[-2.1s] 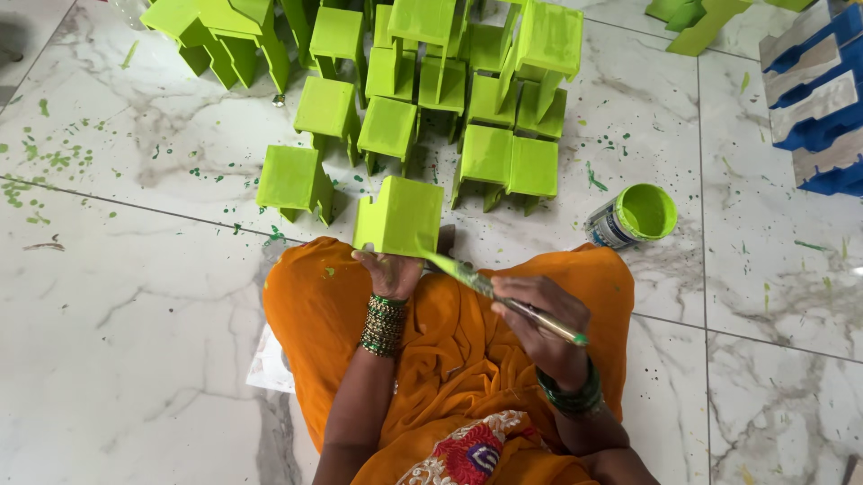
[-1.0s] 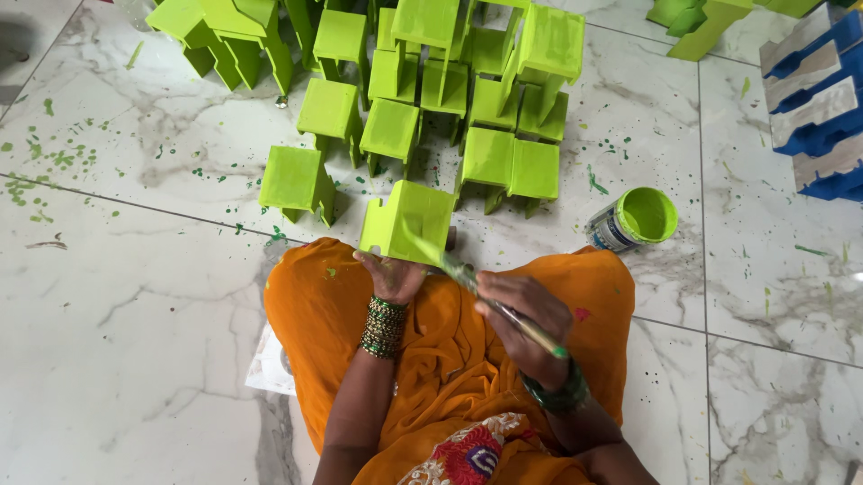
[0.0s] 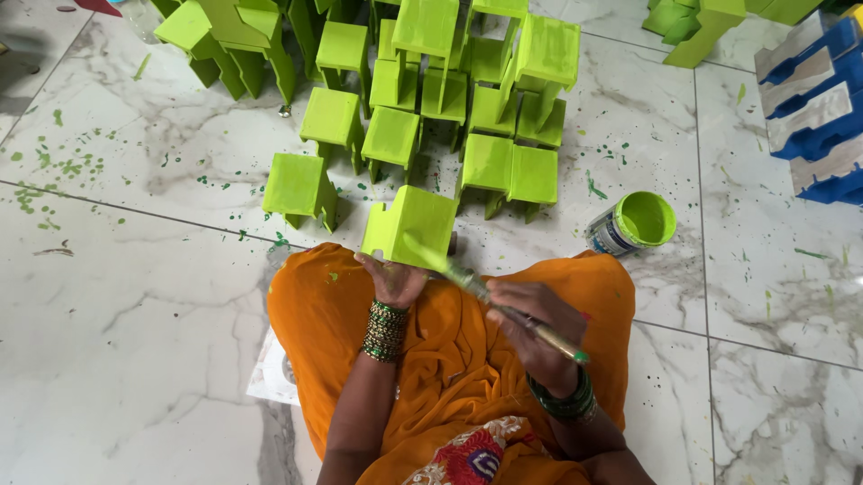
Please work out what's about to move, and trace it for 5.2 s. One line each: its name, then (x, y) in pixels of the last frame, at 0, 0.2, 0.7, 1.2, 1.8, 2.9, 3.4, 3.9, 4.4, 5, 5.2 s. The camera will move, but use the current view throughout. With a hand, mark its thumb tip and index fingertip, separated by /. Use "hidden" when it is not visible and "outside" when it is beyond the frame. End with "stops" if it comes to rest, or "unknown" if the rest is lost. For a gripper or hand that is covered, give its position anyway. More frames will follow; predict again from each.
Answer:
lime green wooden holder: (411, 228) (409, 228) (426, 225) (442, 220) (444, 201) (500, 180) (512, 181) (511, 199) (479, 221) (555, 246) (583, 252)
paintbrush: (491, 299) (509, 322) (687, 253) (738, 243) (788, 240) (847, 209) outside (814, 212) (856, 240) outside outside
left hand: (356, 259)/(412, 228) (350, 252)/(407, 225) (378, 235)/(415, 215) (411, 228)/(440, 213) (490, 240)/(481, 222) (490, 191)/(507, 174) (500, 191)/(515, 171) (499, 215)/(516, 198) (506, 255)/(513, 262) (595, 289)/(602, 241) (586, 297)/(595, 250)
right hand: (492, 310)/(499, 294) (510, 329)/(514, 316) (667, 262)/(682, 253) (713, 253)/(731, 245) (766, 249)/(784, 245) (775, 222)/(793, 216) (787, 210)/(799, 197) (771, 254)/(761, 234) (795, 249)/(799, 232) (660, 344)/(744, 215) (602, 321)/(665, 224)

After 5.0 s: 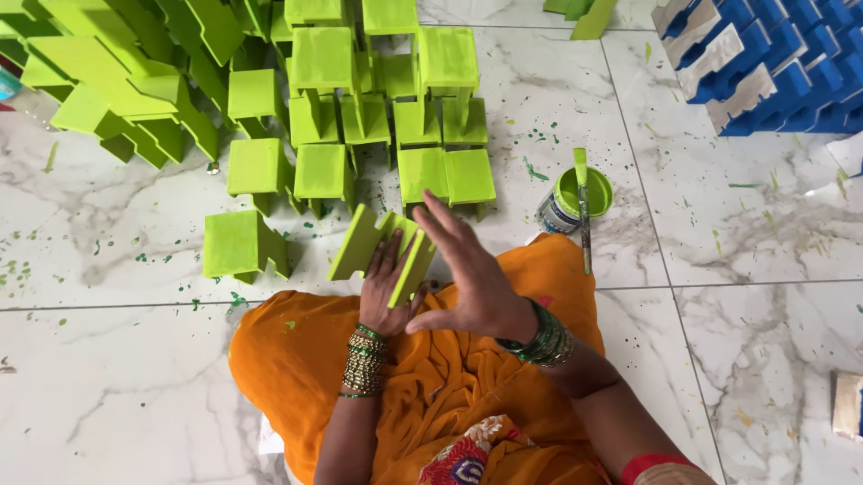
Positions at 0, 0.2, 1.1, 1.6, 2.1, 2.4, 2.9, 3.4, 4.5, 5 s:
lime green wooden holder: (383, 253) (386, 257) (469, 242) (500, 256) (511, 292) (502, 284) (372, 206) (347, 211) (375, 198) (375, 198)
paintbrush: (584, 210) (584, 210) (584, 210) (584, 210) (584, 210) (584, 210) (584, 210) (658, 157) (688, 114) (721, 101)
left hand: (430, 282)/(422, 239) (430, 289)/(423, 247) (319, 294)/(327, 231) (355, 274)/(403, 239) (417, 297)/(455, 278) (425, 296)/(454, 273) (336, 264)/(357, 231) (344, 263)/(352, 193) (373, 241)/(378, 187) (376, 246)/(381, 195)
right hand: (407, 329)/(420, 211) (385, 318)/(394, 227) (522, 294)/(577, 203) (568, 323)/(633, 222) (598, 354)/(653, 247) (611, 355)/(689, 226) (683, 214)/(718, 174) (619, 221)/(605, 198) (626, 167)/(636, 160) (652, 170)/(660, 161)

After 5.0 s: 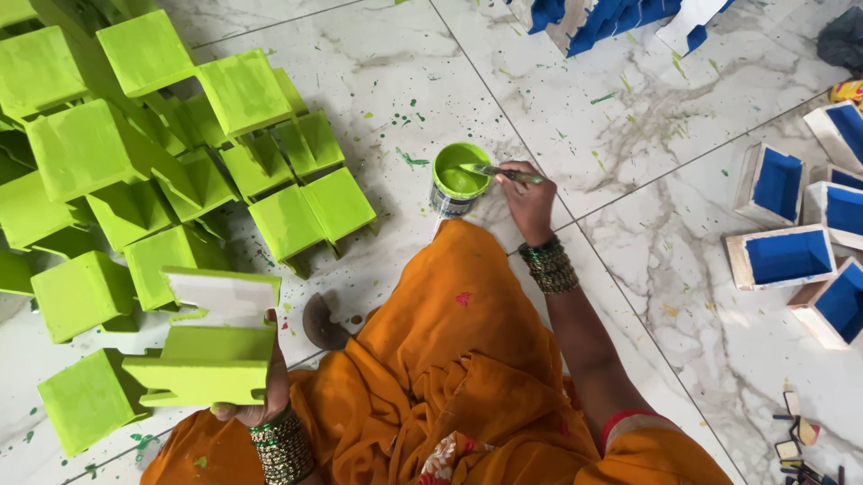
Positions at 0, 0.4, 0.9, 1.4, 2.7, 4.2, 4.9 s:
lime green wooden holder: (210, 342) (212, 359) (198, 394) (176, 423) (225, 400) (136, 484) (199, 422)
paintbrush: (499, 171) (513, 200) (516, 230) (492, 206) (546, 237) outside outside
left hand: (231, 403)/(222, 327) (219, 428)/(211, 350) (201, 478)/(195, 393) outside/(163, 398) (225, 478)/(224, 407) outside/(200, 394) outside/(212, 402)
right hand: (498, 175)/(502, 165) (518, 200)/(522, 189) (518, 229)/(519, 220) (495, 206)/(496, 196) (543, 227)/(550, 214) outside outside

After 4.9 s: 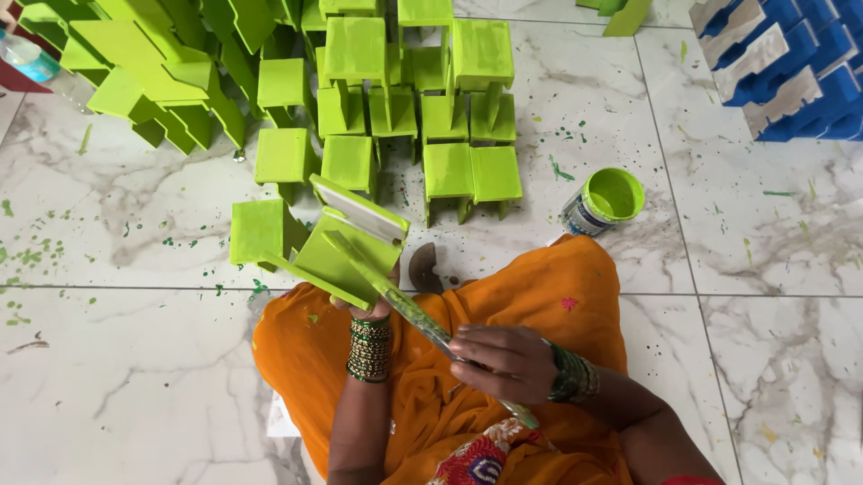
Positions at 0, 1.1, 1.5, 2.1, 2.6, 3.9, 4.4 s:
lime green wooden holder: (344, 247) (302, 250) (295, 247) (304, 247) (282, 231) (292, 244) (279, 242)
paintbrush: (425, 323) (415, 311) (425, 312) (414, 329) (410, 302) (374, 300) (420, 313)
left hand: (336, 301)/(355, 240) (321, 261)/(335, 223) (315, 267)/(328, 225) (314, 306)/(324, 226) (297, 293)/(301, 226) (304, 304)/(319, 227) (296, 306)/(303, 233)
right hand: (459, 369)/(457, 363) (438, 349)/(438, 345) (453, 353)/(458, 354) (439, 367)/(444, 366) (438, 344)/(442, 339) (389, 328)/(406, 321) (443, 350)/(455, 344)

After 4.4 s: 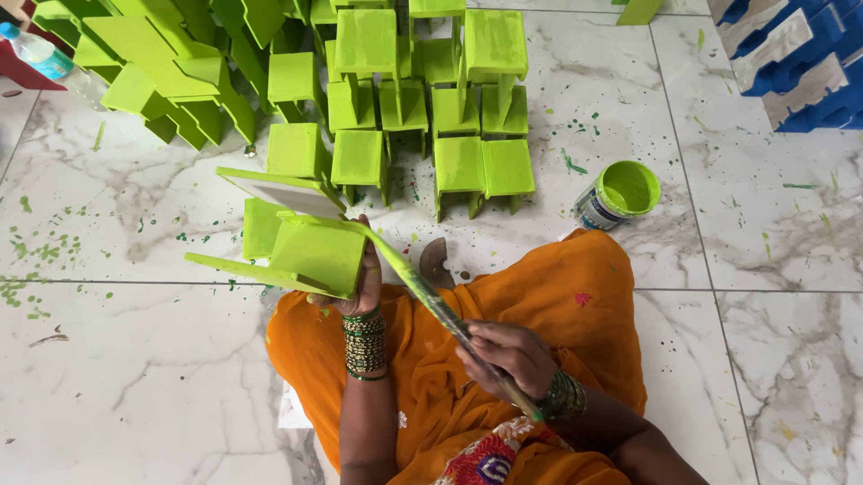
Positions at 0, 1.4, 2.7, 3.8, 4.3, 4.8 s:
lime green wooden holder: (294, 238) (303, 245) (300, 203) (377, 187) (384, 191) (385, 189)
paintbrush: (440, 311) (380, 312) (429, 310) (436, 280) (428, 257) (438, 252)
left hand: (312, 303)/(318, 229) (323, 296)/(342, 223) (307, 272)/(320, 220) (339, 234)/(364, 218) (346, 237)/(371, 220) (348, 234)/(372, 217)
right hand: (462, 349)/(477, 343) (392, 342)/(405, 332) (458, 354)/(457, 348) (471, 309)/(453, 299) (453, 278)/(430, 271) (458, 273)/(439, 262)

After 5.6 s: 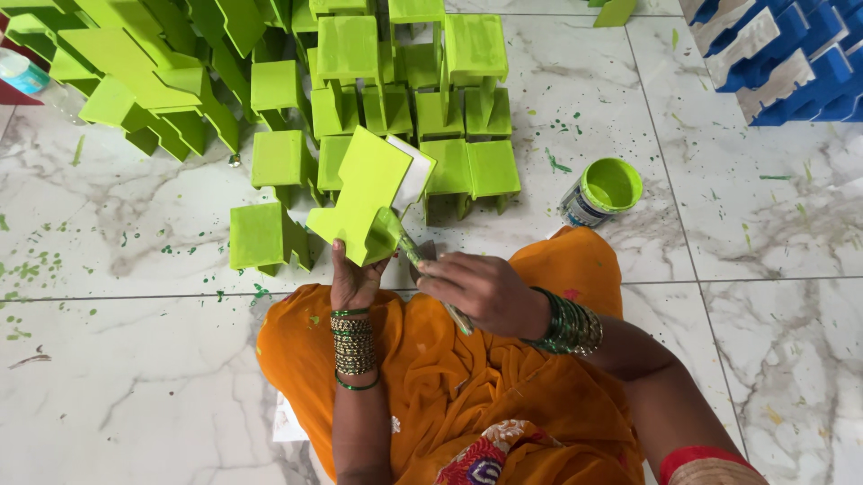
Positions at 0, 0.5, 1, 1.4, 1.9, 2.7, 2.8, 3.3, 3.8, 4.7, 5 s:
lime green wooden holder: (369, 195) (369, 193) (369, 193) (372, 195) (370, 193) (384, 188) (385, 187) (383, 184) (383, 189) (384, 198) (383, 197)
paintbrush: (423, 269) (428, 274) (434, 271) (425, 260) (466, 272) (664, 172) (661, 170) (644, 171) (684, 181) (496, 236) (474, 232)
left hand: (335, 243)/(357, 224) (334, 241)/(358, 223) (333, 241)/(357, 222) (336, 243)/(358, 223) (334, 241)/(354, 223) (351, 231)/(367, 207) (352, 228)/(368, 205) (353, 225)/(366, 203) (351, 233)/(367, 208) (348, 244)/(376, 228) (348, 243)/(372, 228)
right hand: (441, 295)/(423, 279) (447, 306)/(430, 288) (457, 298)/(437, 285) (439, 282)/(421, 266) (486, 292)/(467, 280) (656, 174)/(665, 166) (653, 173)/(662, 166) (636, 168)/(644, 163) (682, 183)/(695, 176) (509, 256)/(509, 249) (486, 248)/(485, 243)

